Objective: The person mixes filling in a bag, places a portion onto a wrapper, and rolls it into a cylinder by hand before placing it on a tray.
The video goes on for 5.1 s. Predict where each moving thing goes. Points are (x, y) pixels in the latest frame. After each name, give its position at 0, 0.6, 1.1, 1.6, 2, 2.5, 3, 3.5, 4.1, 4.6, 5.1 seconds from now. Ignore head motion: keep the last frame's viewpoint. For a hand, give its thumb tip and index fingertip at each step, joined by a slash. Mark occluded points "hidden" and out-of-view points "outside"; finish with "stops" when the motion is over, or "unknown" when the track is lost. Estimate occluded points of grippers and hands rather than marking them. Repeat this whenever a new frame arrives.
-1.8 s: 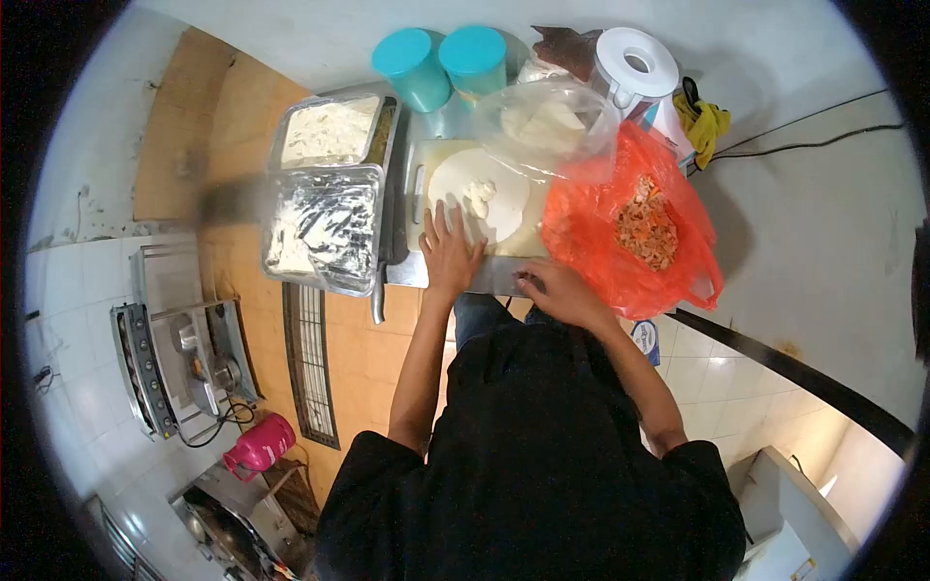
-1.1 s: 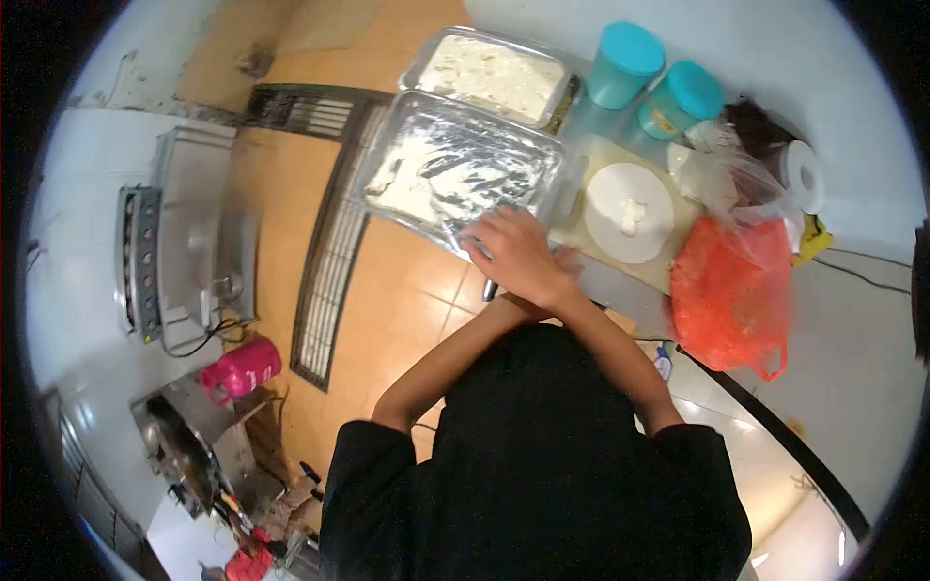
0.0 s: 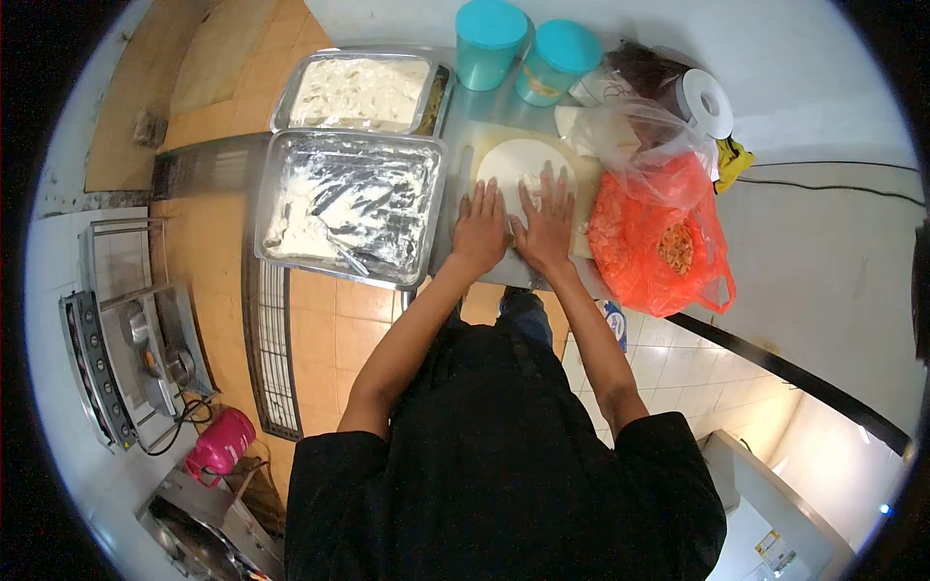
right hand: (514, 214)/(523, 179) (511, 217)/(516, 185) (527, 214)/(542, 181) (535, 212)/(557, 181) (510, 210)/(519, 177) (535, 213)/(546, 182) (542, 199)/(560, 169) (532, 192)/(547, 163) (517, 225)/(522, 191) stops

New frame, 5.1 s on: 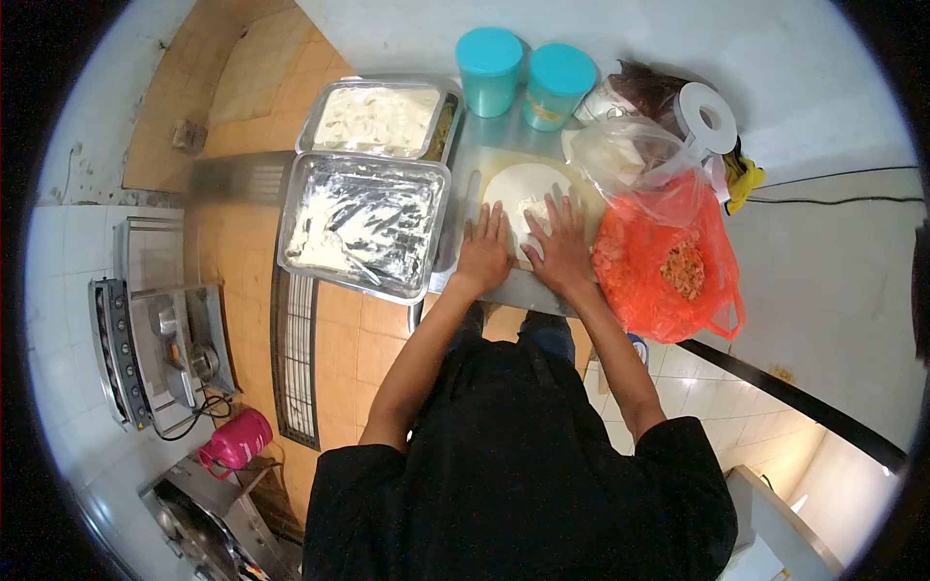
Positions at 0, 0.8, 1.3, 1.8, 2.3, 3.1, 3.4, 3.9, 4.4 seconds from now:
right hand: (524, 244)/(530, 210) (529, 240)/(553, 205) (534, 241)/(560, 213) (528, 239)/(553, 207) (511, 242)/(521, 206) (514, 229)/(521, 196) (536, 218)/(550, 177) (527, 210)/(511, 184) (482, 214)/(464, 191)

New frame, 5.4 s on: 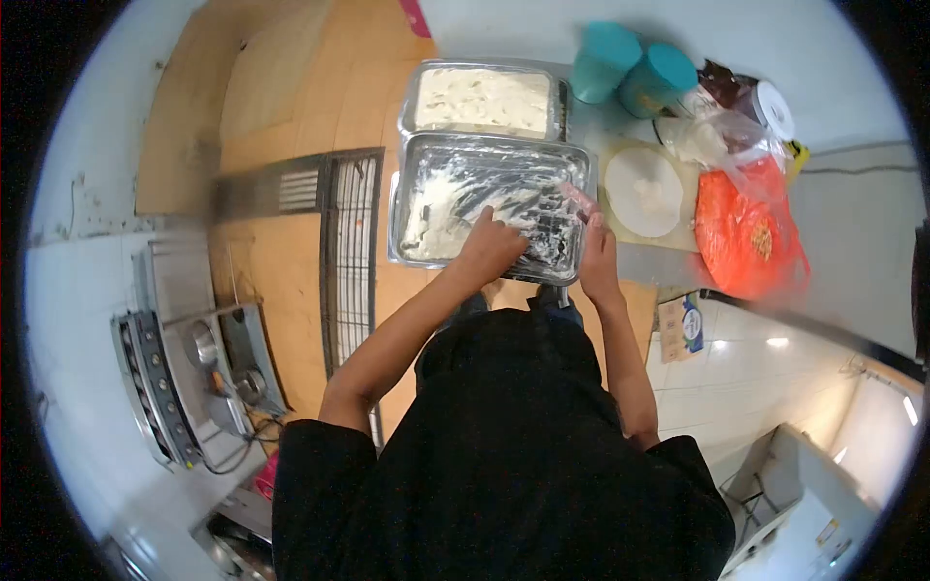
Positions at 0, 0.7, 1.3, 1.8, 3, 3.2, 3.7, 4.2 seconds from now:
metal spoon: (474, 222) (468, 218) (430, 199) (434, 216) (427, 206) (430, 212) (445, 237) (449, 243)
left hand: (508, 244)/(510, 247) (505, 249)/(510, 242) (431, 200)/(430, 194) (421, 209)/(425, 198) (410, 208)/(409, 200) (420, 219)/(419, 214) (445, 265)/(446, 253) (711, 240)/(699, 191)
right hand: (595, 207)/(567, 189) (622, 211)/(571, 185) (570, 182)/(526, 172) (464, 202)/(465, 171) (556, 190)/(480, 197) (560, 189)/(485, 192) (580, 210)/(524, 197) (717, 227)/(699, 179)

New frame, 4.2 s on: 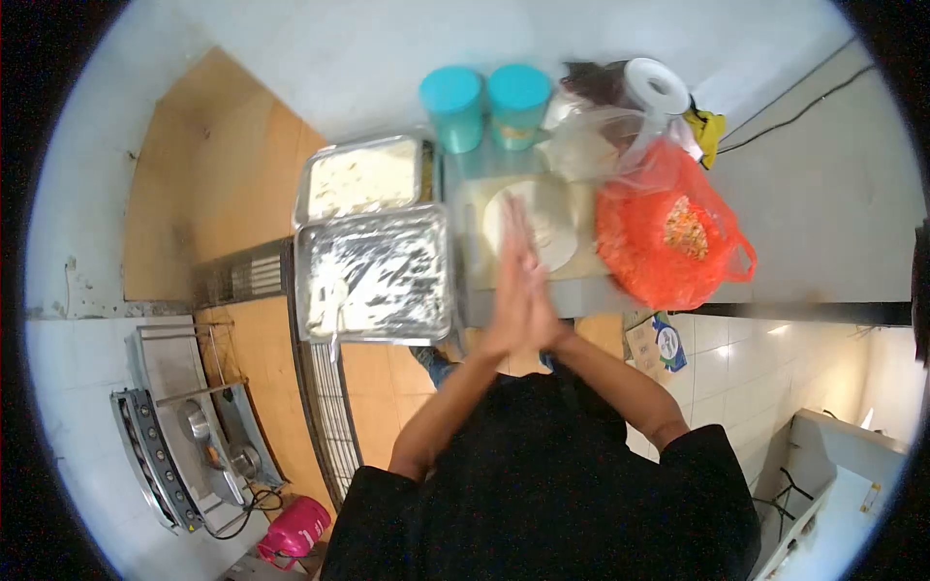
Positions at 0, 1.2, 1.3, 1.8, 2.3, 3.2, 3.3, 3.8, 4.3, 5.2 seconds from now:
left hand: (538, 268)/(517, 216) (661, 210)/(658, 199) (662, 209)/(658, 196) (660, 223)/(659, 197) (655, 214)/(656, 197) (640, 204)/(634, 203) (642, 209)/(639, 204) (649, 215)/(651, 201) (648, 229)/(645, 211) (640, 265)/(632, 258)
right hand: (537, 250)/(518, 201) (671, 223)/(669, 209) (664, 218)/(665, 204) (668, 221)/(662, 201) (676, 217)/(673, 194) (668, 216)/(666, 197) (668, 209)/(666, 195) (670, 217)/(667, 200) (679, 207)/(675, 198) (671, 254)/(667, 217)

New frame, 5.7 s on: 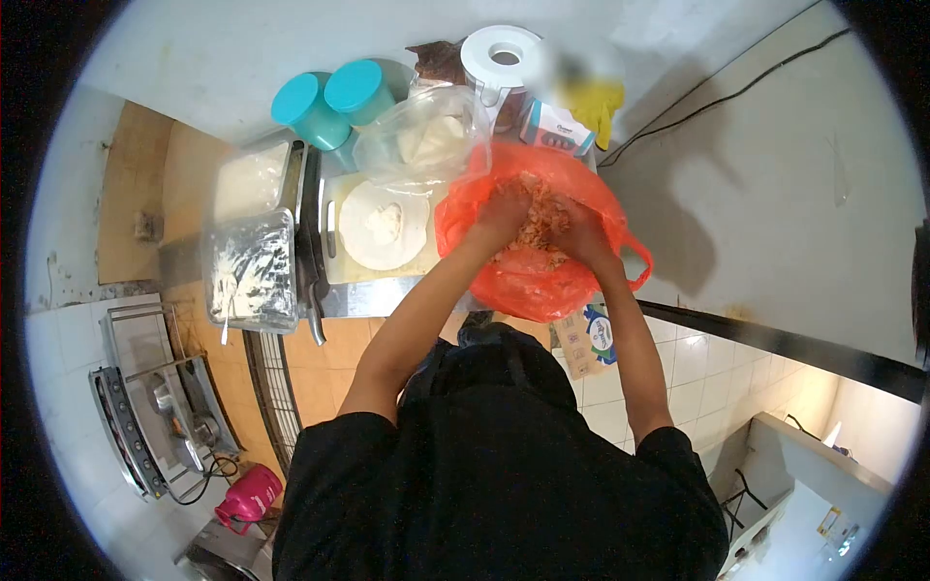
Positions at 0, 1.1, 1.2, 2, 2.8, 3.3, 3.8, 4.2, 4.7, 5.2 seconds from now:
handful of shredded vegetable filling: hidden (541, 215) (540, 217) (562, 218) (544, 240) (424, 206) (416, 208) (411, 205) (407, 210) (410, 214)
left hand: (519, 207)/(522, 187) (525, 184)/(525, 183) (525, 187)/(526, 184) (554, 193)/(555, 200) (488, 218)/(501, 219) (369, 194)/(378, 186) (367, 210)/(363, 195) (373, 204)/(361, 185) (367, 199)/(360, 190) (374, 196)/(367, 196)
right hand: (540, 234)/(543, 200) (560, 188)/(542, 182) (556, 190)/(541, 183) (559, 198)/(541, 195) (550, 221)/(525, 222) (424, 188)/(412, 199) (419, 189)/(407, 202) (419, 192)/(407, 206) (414, 187)/(406, 204) (424, 172)/(413, 195)

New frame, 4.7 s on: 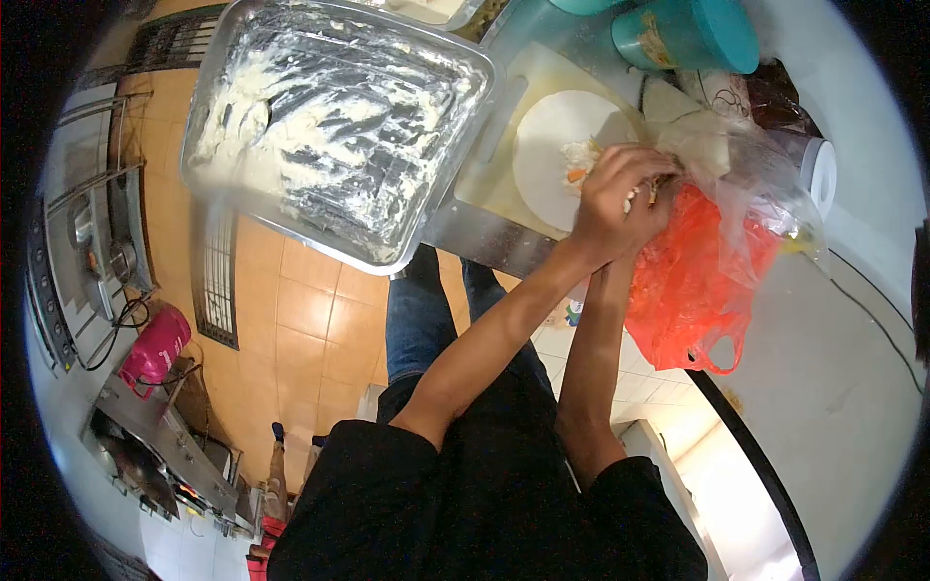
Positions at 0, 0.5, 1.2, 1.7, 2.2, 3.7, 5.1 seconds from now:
red plastic bag of filling: (695, 279) (695, 279) (695, 279) (695, 279) (695, 279) (708, 299) (708, 302)
handful of shredded vegetable filling: (639, 193) (637, 200) (638, 184) (584, 166) stops
left hand: (658, 182)/(667, 171) (668, 188)/(665, 183) (642, 164)/(642, 166) (636, 227)/(637, 236) (759, 308)/(753, 316) (623, 237)/(632, 230) (572, 156)/(589, 113)
right hand: (674, 187)/(645, 187) (691, 181)/(659, 186) (697, 180)/(665, 185) (678, 232)/(650, 243) (752, 312)/(744, 299) (763, 326)/(747, 332) (618, 185)/(636, 151)

